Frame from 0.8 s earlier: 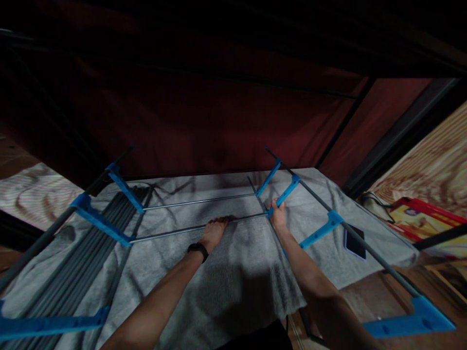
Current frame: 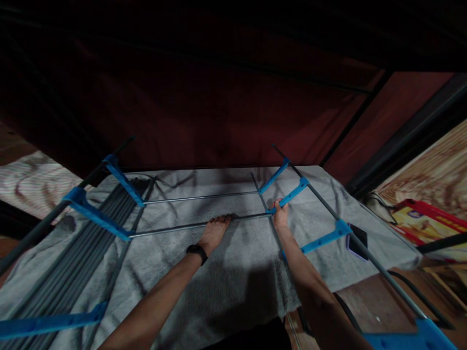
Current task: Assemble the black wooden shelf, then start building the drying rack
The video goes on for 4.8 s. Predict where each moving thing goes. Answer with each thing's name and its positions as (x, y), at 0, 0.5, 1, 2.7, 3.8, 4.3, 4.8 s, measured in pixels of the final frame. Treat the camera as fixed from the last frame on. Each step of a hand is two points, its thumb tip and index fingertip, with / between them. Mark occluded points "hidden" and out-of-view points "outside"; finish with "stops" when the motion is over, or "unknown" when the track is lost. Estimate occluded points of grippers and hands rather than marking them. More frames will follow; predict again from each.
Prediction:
drying rack frame of gray tubes and blue brackets: (204, 224) (204, 224) (203, 223) (199, 228) (192, 235) stops
left hand: (222, 225)/(232, 219) (221, 226)/(231, 219) (221, 225)/(231, 219) (220, 229)/(231, 221) (215, 235)/(226, 225) (220, 226)/(223, 219) (208, 206)/(215, 202)
right hand: (276, 201)/(278, 203) (275, 203)/(276, 203) (273, 204)/(276, 204) (274, 203)/(274, 207) (269, 204)/(270, 209) (270, 213)/(275, 210) (256, 206)/(259, 197)

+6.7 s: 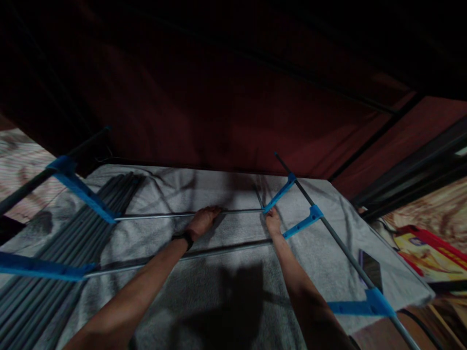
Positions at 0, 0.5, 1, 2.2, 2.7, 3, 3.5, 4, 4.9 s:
drying rack frame of gray tubes and blue brackets: (191, 256) (191, 255) (192, 254) (199, 248) (206, 257) (208, 255) (210, 254) (207, 253) (206, 251)
left hand: (212, 217)/(224, 212) (212, 218)/(224, 212) (215, 217)/(225, 212) (49, 318)/(21, 314) (81, 267)/(86, 262) (81, 271)/(81, 266) (198, 262)/(199, 250) (203, 258)/(205, 252) (204, 257)/(207, 252)
right hand: (268, 215)/(267, 207) (268, 217)/(266, 207) (268, 216)/(268, 208) (262, 223)/(268, 214) unknown

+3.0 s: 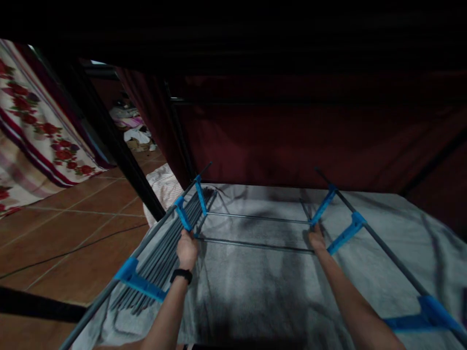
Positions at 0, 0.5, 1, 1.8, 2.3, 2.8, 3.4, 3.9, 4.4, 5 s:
drying rack frame of gray tubes and blue brackets: (255, 245) (256, 242) (255, 243) (253, 242) (252, 243) (254, 277) (253, 286) stops
left hand: (190, 234)/(189, 233) (248, 244)/(249, 237) (252, 246)/(253, 243) (253, 245)/(255, 244) (236, 244)/(236, 240) (228, 281)/(232, 277) (234, 273)/(237, 264) (265, 247)/(264, 245) stops

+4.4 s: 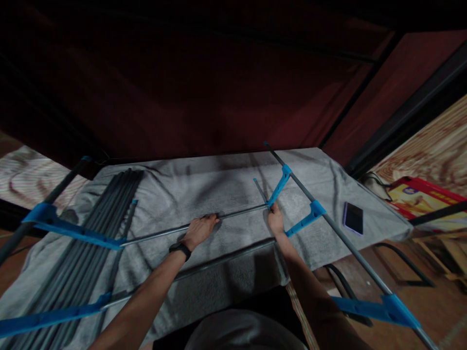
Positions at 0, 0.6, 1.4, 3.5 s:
left hand: (217, 220)/(215, 222) (218, 220)/(216, 222) (214, 267)/(215, 265) (194, 274)/(192, 277)
right hand: (271, 212)/(268, 202) (270, 212)/(267, 201) (288, 241)/(284, 232) (254, 269)/(251, 263)

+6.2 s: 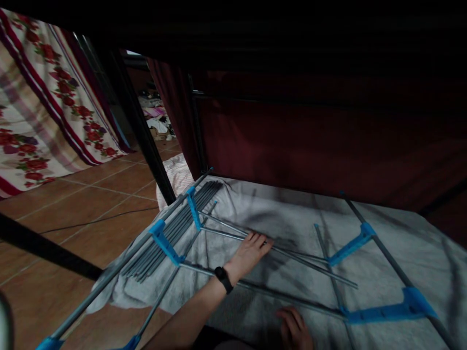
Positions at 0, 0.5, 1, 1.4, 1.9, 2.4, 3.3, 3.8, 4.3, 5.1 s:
gray metal rod: (271, 247) (260, 236) (276, 258) (275, 268) (265, 264) (266, 262) (265, 260) (266, 260) (261, 257) (257, 256)
left hand: (262, 252)/(273, 247) (259, 246)/(271, 242) (277, 266)/(289, 262) (247, 265)/(253, 263) (230, 258)/(235, 259) (230, 257)/(236, 256) (232, 255)/(240, 252) (232, 254)/(240, 252) (227, 252)/(229, 251) (227, 251)/(226, 249)

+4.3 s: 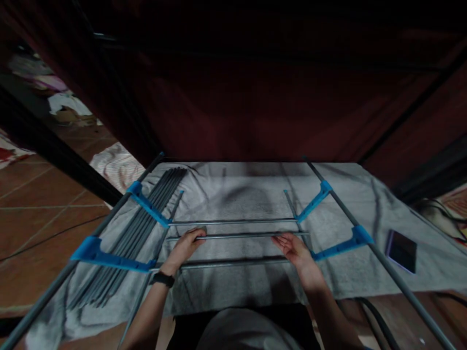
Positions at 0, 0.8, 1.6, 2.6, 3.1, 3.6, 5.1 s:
right hand: (284, 235)/(287, 236) (280, 238)/(276, 236) stops

